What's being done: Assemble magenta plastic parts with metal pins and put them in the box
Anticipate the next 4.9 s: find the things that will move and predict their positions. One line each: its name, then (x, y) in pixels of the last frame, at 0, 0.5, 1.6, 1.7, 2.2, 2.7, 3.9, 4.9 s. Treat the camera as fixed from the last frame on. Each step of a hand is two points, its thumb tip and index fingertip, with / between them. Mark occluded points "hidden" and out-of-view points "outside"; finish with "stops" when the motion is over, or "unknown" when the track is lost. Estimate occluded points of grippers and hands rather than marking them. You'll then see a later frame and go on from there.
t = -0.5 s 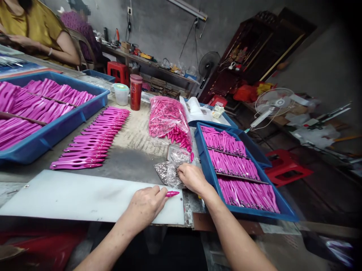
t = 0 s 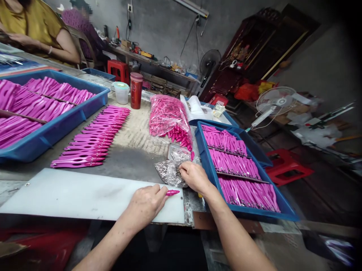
small metal pin: hidden (179, 178) (173, 191) hidden hidden hidden hidden hidden
right hand: (182, 169)/(179, 172) (180, 176)/(182, 183) (174, 189)/(177, 194) (178, 180)/(180, 186) (181, 169)/(180, 173) (181, 171)/(180, 174) (173, 191)/(178, 200) (174, 187)/(175, 193)

